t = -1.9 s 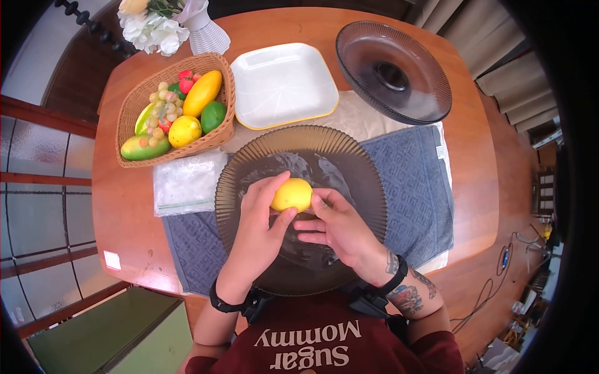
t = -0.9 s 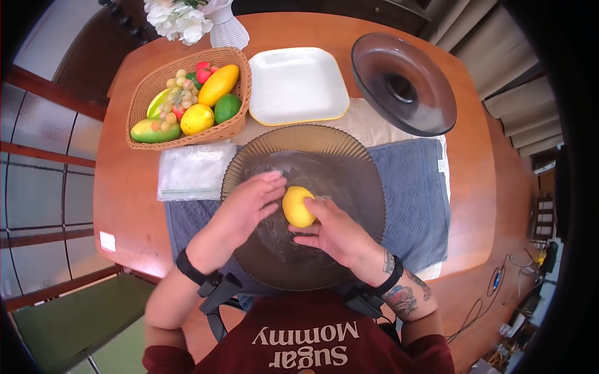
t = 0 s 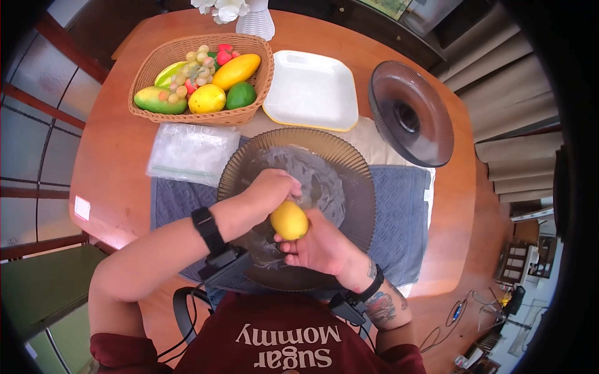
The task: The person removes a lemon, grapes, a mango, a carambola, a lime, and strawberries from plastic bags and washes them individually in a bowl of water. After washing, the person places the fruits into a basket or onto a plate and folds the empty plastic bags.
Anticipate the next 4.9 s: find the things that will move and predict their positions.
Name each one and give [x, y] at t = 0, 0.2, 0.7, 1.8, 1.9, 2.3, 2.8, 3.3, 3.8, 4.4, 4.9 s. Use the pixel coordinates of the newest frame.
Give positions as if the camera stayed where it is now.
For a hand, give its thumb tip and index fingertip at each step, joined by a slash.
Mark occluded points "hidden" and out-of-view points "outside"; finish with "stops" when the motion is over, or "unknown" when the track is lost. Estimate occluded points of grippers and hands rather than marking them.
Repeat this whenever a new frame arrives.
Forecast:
yellow lemon: [289, 221] [300, 223] [302, 204] [285, 214] [291, 213] [298, 211] [310, 219] [304, 221] [296, 238] [309, 215] [294, 222]
left hand: [292, 186]/[299, 184] [306, 197]/[301, 200] [298, 226]/[294, 193] [294, 227]/[278, 196] [299, 228]/[282, 199] [303, 226]/[290, 196] [290, 225]/[287, 196] [307, 249]/[300, 199] [301, 255]/[284, 219] [295, 245]/[284, 220] [304, 245]/[289, 206]
right hand: [301, 209]/[279, 224] [305, 206]/[284, 218] [314, 203]/[296, 202] [318, 199]/[306, 191] [313, 197]/[300, 193] [308, 201]/[282, 205] [324, 211]/[303, 215] [312, 208]/[286, 213] [313, 230]/[300, 199] [301, 220]/[323, 199] [309, 208]/[303, 225]

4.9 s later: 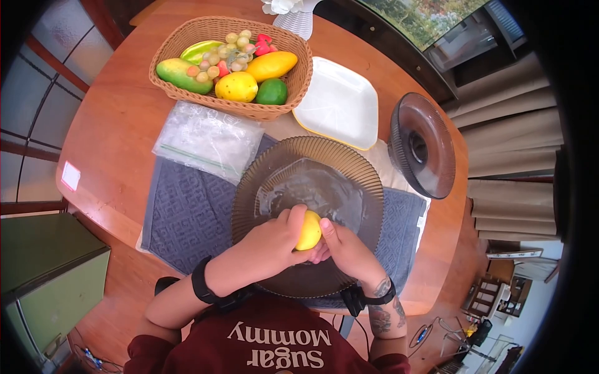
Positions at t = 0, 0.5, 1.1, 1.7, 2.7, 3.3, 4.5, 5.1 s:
yellow lemon: [307, 230] [311, 222] [304, 218] [304, 217] [314, 217] [309, 228] [371, 203] [355, 105]
left hand: [315, 253]/[304, 214] [309, 232]/[288, 221] [306, 237]/[294, 206] [310, 229]/[296, 201] [308, 222]/[296, 203] [319, 230]/[301, 216] [291, 220]/[300, 202] [284, 218]/[285, 221]
right hand: [325, 218]/[311, 234] [310, 233]/[323, 211] [321, 222]/[317, 233] [306, 239]/[313, 232] [306, 238]/[321, 201] [302, 250]/[306, 216] [370, 219]/[383, 178] [359, 107]/[360, 98]

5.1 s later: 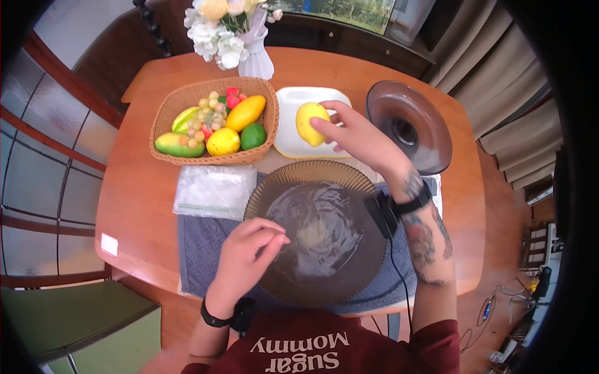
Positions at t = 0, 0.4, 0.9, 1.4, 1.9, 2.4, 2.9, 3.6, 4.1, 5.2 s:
yellow lemon: [313, 123] [292, 111] [292, 105] stops
bunch of green grapes: [205, 119] [205, 119] [205, 119] [208, 114] [208, 116] [199, 120] [183, 105] [315, 231] [312, 233] [318, 249]
left hand: [280, 239]/[283, 241] [275, 243]/[280, 247] [199, 159]/[203, 158] [214, 131]/[205, 131] [202, 116]/[200, 117] [183, 96]/[191, 100] [136, 77]/[154, 82] [288, 218]/[293, 223] [304, 246]/[294, 225] [308, 248]/[310, 218]
right hand: [312, 126]/[319, 114] [289, 108]/[310, 100] [299, 101]/[297, 103] [302, 113]/[287, 111] [320, 150]/[281, 99] [250, 287]/[178, 176] [265, 323]/[249, 128] [326, 250]/[327, 214] [319, 250]/[330, 207] [314, 254]/[316, 218]

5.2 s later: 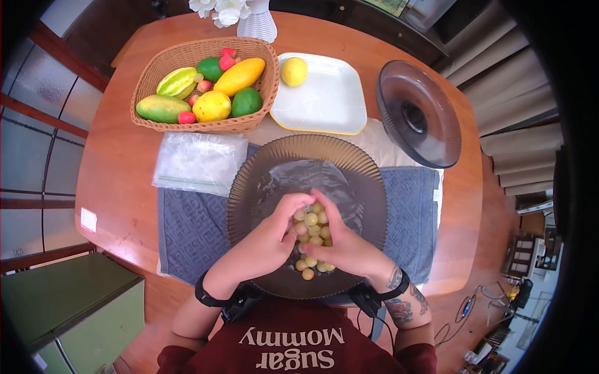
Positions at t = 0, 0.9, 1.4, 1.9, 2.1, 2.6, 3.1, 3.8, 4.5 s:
bunch of green grapes: [312, 236] [307, 236] [310, 236] [303, 219] [304, 224] [314, 225] [328, 205] [308, 232] [312, 220]
left hand: [301, 234]/[306, 201] [308, 238]/[294, 199] [323, 254]/[315, 197] [305, 225]/[294, 187] [299, 223]/[292, 183] [309, 230]/[304, 194] [297, 218]/[289, 194] [309, 236]/[315, 205] [297, 243]/[295, 216]
right hand: [308, 243]/[312, 200] [321, 215]/[328, 191] [325, 209]/[313, 202] [316, 228]/[321, 193] [307, 242]/[325, 201] [313, 233]/[320, 205] [335, 209]/[346, 184] [307, 239]/[322, 194] [308, 247]/[318, 192]

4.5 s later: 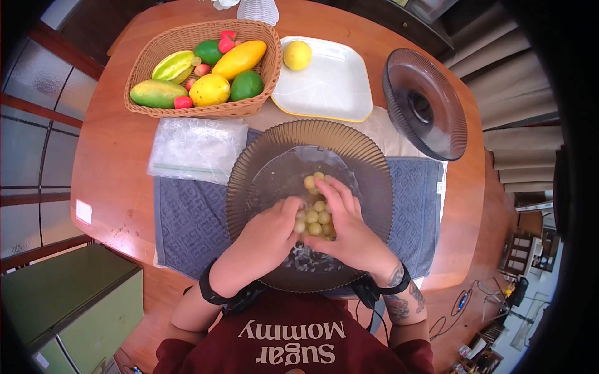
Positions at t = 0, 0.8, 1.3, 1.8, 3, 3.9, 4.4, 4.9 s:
bunch of green grapes: [315, 210] [315, 201] [307, 216] [313, 234] [308, 216] [303, 225] [306, 228] [312, 208]
left hand: [300, 234]/[297, 206] [307, 209]/[294, 180] [295, 210]/[305, 178] [301, 204]/[296, 183] [305, 218]/[291, 187] [315, 210]/[298, 191] [306, 200]/[300, 194] [306, 227]/[295, 196]
right hand: [310, 239]/[322, 181] [340, 201]/[339, 173] [308, 227]/[332, 175] [310, 229]/[315, 214] [322, 238]/[304, 227] [324, 219]/[317, 191] [306, 232]/[311, 208] [317, 222]/[335, 178]

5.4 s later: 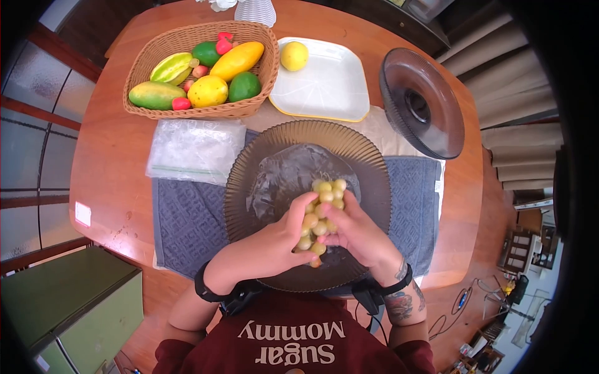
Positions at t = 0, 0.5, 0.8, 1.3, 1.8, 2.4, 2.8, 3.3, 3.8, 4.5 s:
bunch of green grapes: [320, 217] [309, 191] [306, 195] [313, 193] [317, 254] [313, 227] [305, 212] [323, 198] [312, 200] [320, 207]
left hand: [317, 255]/[315, 193] [294, 208]/[283, 182] [302, 206]/[293, 182] [299, 206]/[296, 179] [305, 213]/[305, 194] [307, 244]/[301, 217] [287, 206]/[290, 177] [293, 212]/[293, 191] [296, 213]/[285, 205] [292, 219]/[287, 211]
right hand: [323, 207]/[323, 194] [333, 218]/[342, 166] [325, 226]/[320, 174] [316, 220]/[328, 197] [320, 229]/[309, 223] [313, 227]/[319, 198] [313, 231]/[320, 199] [348, 201]/[346, 179] [334, 216]/[332, 186] [306, 229]/[309, 209]

